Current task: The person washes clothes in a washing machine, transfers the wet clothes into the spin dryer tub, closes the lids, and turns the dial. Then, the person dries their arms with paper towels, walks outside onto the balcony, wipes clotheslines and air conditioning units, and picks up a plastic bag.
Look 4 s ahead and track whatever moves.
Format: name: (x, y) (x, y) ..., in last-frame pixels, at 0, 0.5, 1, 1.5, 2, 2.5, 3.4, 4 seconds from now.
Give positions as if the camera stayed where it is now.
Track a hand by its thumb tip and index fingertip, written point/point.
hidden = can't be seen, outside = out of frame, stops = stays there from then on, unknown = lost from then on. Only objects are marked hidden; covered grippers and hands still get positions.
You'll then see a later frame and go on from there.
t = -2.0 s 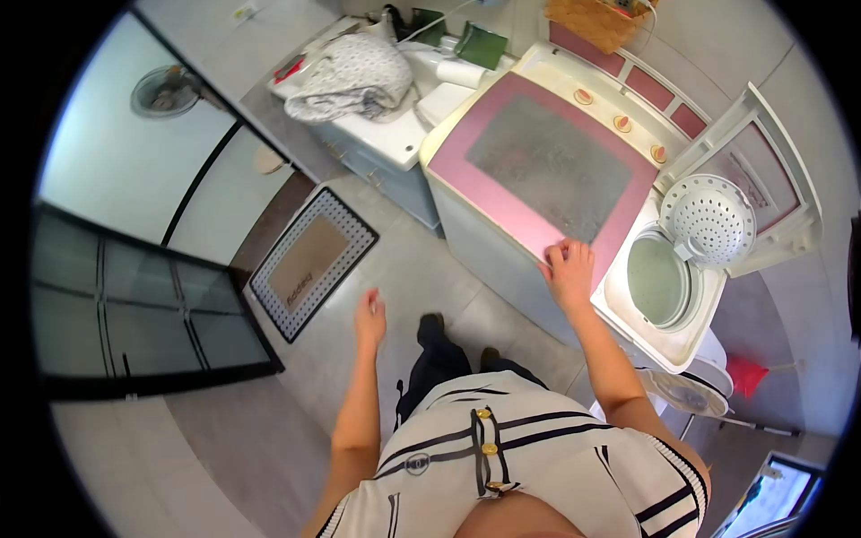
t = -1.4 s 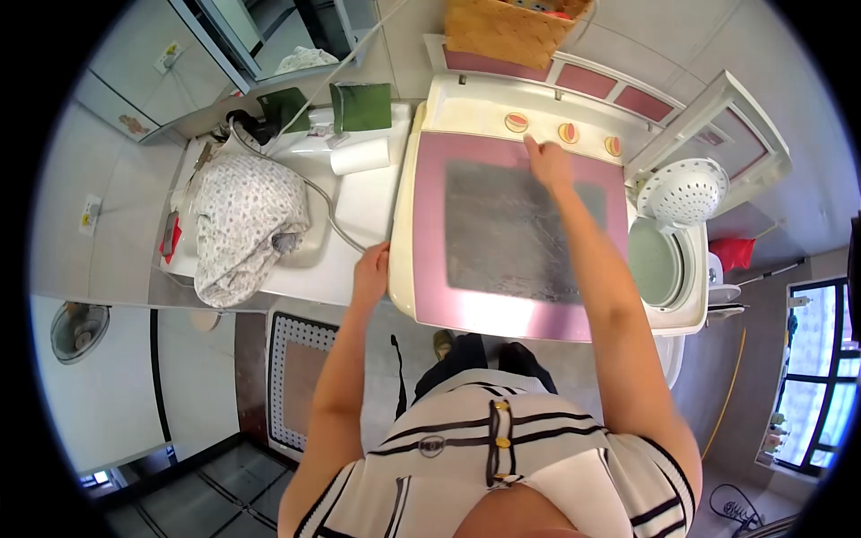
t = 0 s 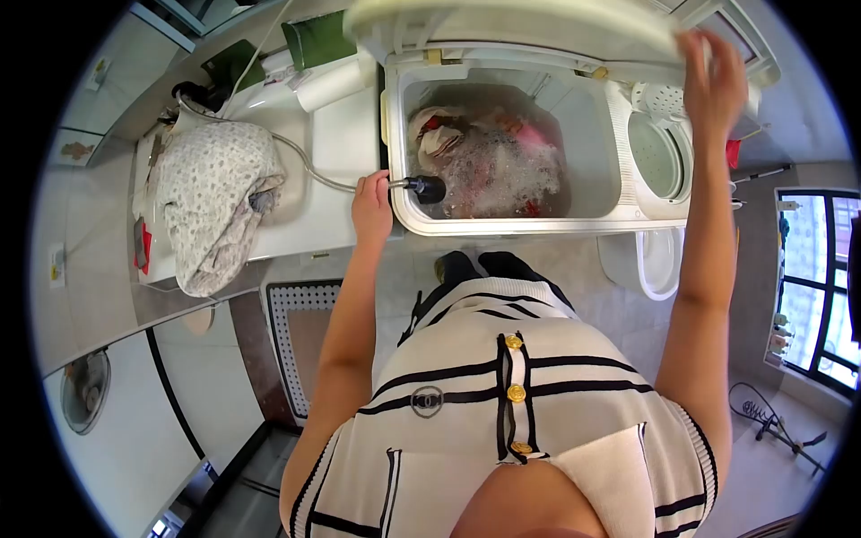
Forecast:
large pink washer lid: (525, 24) (543, 4) outside stops
black spray head with metal hose: (425, 188) (422, 187) (416, 167) (416, 166) (412, 181) (412, 178) (414, 172) (414, 166)
wet multicolored striped clothes: (484, 164) (484, 164) (480, 165) (487, 173) (501, 160) (493, 161) (477, 180) (482, 189)
left hand: (383, 179)/(386, 174) (420, 180)/(385, 170) stops
right hand: (683, 36)/(700, 36) (573, 4)/outside (479, 153)/(483, 140) (498, 192)/(497, 184) (545, 128)/(536, 129) (523, 149)/(505, 124) (490, 148)/(490, 137) (462, 174)/(466, 164)

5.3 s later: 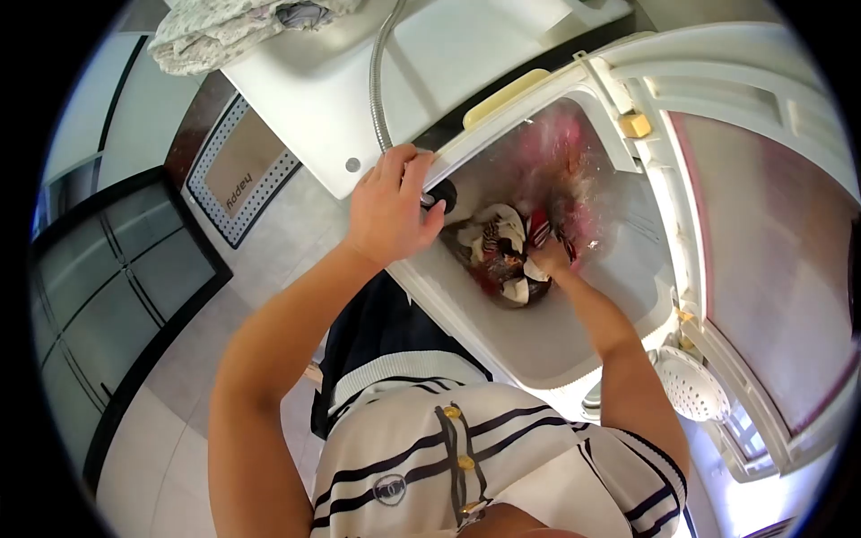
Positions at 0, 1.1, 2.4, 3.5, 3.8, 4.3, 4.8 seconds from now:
black spray head with metal hose: (440, 196) (435, 214) (444, 202) (432, 210) (434, 207) (442, 205) (448, 197)
wet multicolored striped clothes: (518, 235) (550, 275) (493, 226) (543, 295) (551, 296) (501, 222) (499, 203)
right hand: (528, 250)/(542, 246) (591, 328)/(592, 318) (514, 188)/(524, 179) (588, 347)/(611, 346) (603, 368)/(614, 364) (509, 252)/(517, 202) (502, 237)/(515, 208)

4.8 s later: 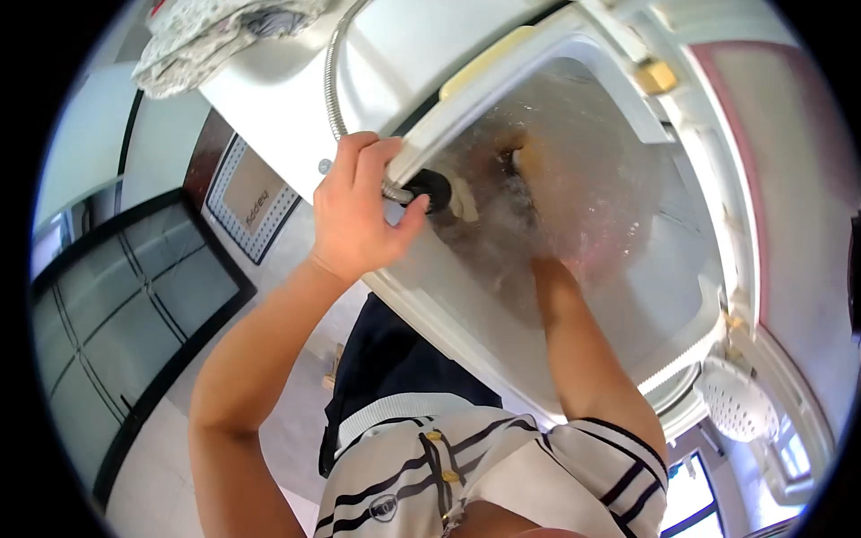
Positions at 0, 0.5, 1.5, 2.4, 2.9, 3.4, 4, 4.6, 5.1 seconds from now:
black spray head with metal hose: (425, 191) (427, 195) (440, 222) (421, 212) (415, 202) (434, 223) (448, 216) (421, 221) (414, 203)
wet multicolored striped clothes: (518, 202) (516, 193) (640, 372) (621, 352) (610, 308) (630, 387) (645, 375) (630, 367) (626, 359)
right hand: (524, 240)/(536, 206) (531, 262)/(545, 244) (702, 453)/(714, 437) (623, 350)/(658, 316) (553, 294)/(574, 259) (627, 403)/(637, 340) (669, 426)/(695, 412) (674, 446)/(703, 422) (551, 270)/(580, 217)

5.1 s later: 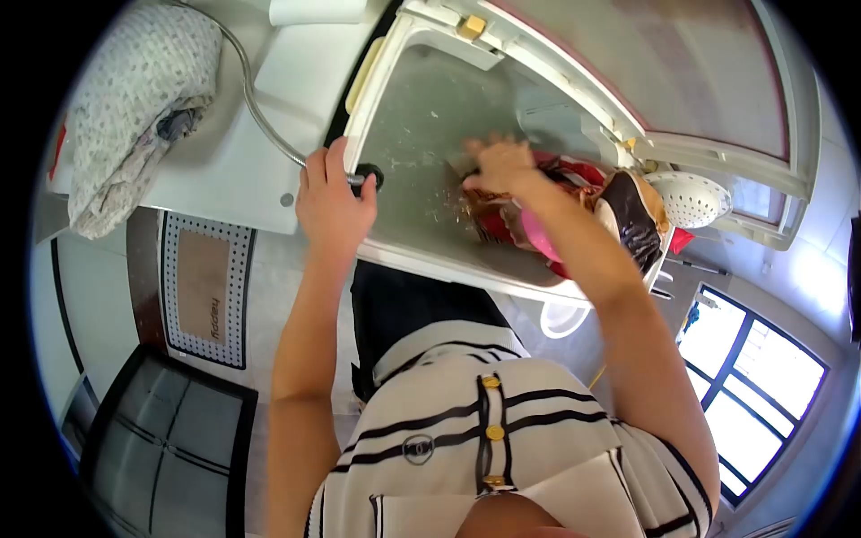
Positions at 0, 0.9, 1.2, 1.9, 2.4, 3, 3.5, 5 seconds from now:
black spray head with metal hose: (367, 178) (402, 186) (401, 184) (405, 192) (407, 193) (408, 172) (403, 178) (527, 125)
wet multicolored striped clothes: (565, 208) (708, 277) (703, 263) (691, 272) (667, 267) (635, 220) (609, 214) hidden
left hand: (368, 182)/(344, 141) (377, 178)/(359, 140) (376, 175)/(357, 139) (384, 176)/(357, 145) (389, 178)/(361, 145) (389, 171)/(359, 139) (385, 172)/(347, 140) (498, 143)/(489, 115)
right hand: (475, 184)/(472, 141) (601, 228)/(579, 200) (644, 243)/(650, 220) (587, 198)/(594, 161) (650, 249)/(659, 237) (579, 218)/(578, 209) (552, 213)/(556, 196) (480, 113)/(476, 107)

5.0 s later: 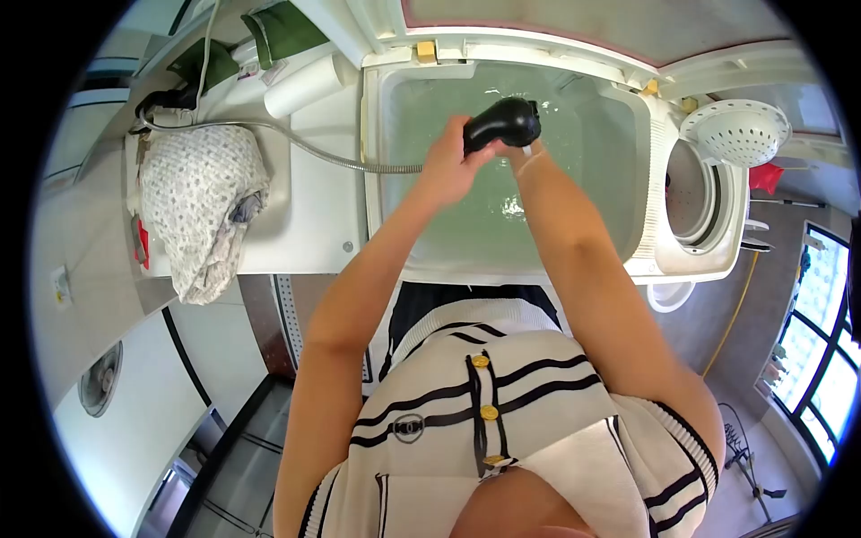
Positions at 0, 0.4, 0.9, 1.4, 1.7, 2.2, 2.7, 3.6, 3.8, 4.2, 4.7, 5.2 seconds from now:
large pink washer lid: (579, 22) (579, 22) (579, 22) (579, 22) (579, 22) (579, 22) (579, 22) (579, 22) outside (579, 48) (527, 155) (527, 159)
black spray head with metal hose: (506, 124) (512, 123) (497, 129) (499, 143) (513, 137) (481, 121) (341, 155) (311, 171) stops
left hand: (490, 150)/(473, 126) (497, 153)/(480, 125) (476, 151)/(474, 122) (193, 93)/(200, 65) (177, 99)/(186, 75) (244, 170)/(234, 141) (334, 177)/(325, 148) (293, 165)/(261, 131) unknown
right hand: (492, 115)/(487, 110) (515, 131)/(496, 123) (522, 101)/(495, 94) (497, 166)/(501, 125) (509, 160)/(517, 120) (480, 144)/(488, 103) (374, 170)/(380, 107) (529, 183)/(529, 151) (557, 185)/(554, 152) unknown

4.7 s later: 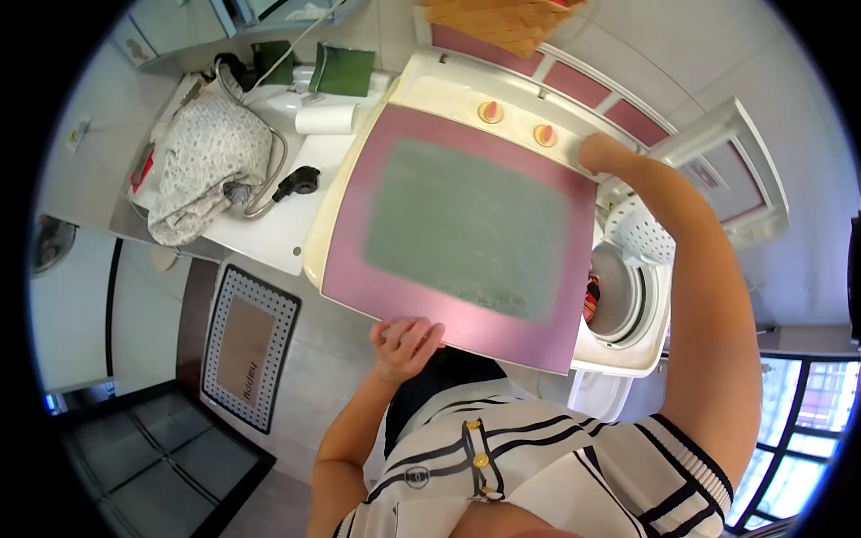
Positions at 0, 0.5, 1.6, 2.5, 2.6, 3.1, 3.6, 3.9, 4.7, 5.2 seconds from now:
white perforated inner spinner lid: (643, 229) (643, 229) (643, 229) (639, 302) (636, 303) (636, 313) stops
small pink outer spinner lid: (720, 182) (720, 182) (720, 182) (720, 182) (720, 182) (701, 202) (630, 295) stops
cream and pink spin timer dial: hidden hidden hidden hidden hidden hidden (673, 221) (673, 221) (659, 204) (660, 206)
left hand: (439, 336)/(437, 328) (428, 329)/(433, 325) (471, 301)/(471, 291) (464, 299)/(462, 291) stops
right hand: (596, 167)/(599, 165) (603, 167)/(602, 167) (598, 290)/(601, 279) (630, 365)/(636, 346) (622, 365)/(630, 345) (775, 194)/(776, 193) (614, 387)/(621, 363) (662, 247)/(668, 228) (655, 201)/(659, 205) (656, 200)/(659, 204)

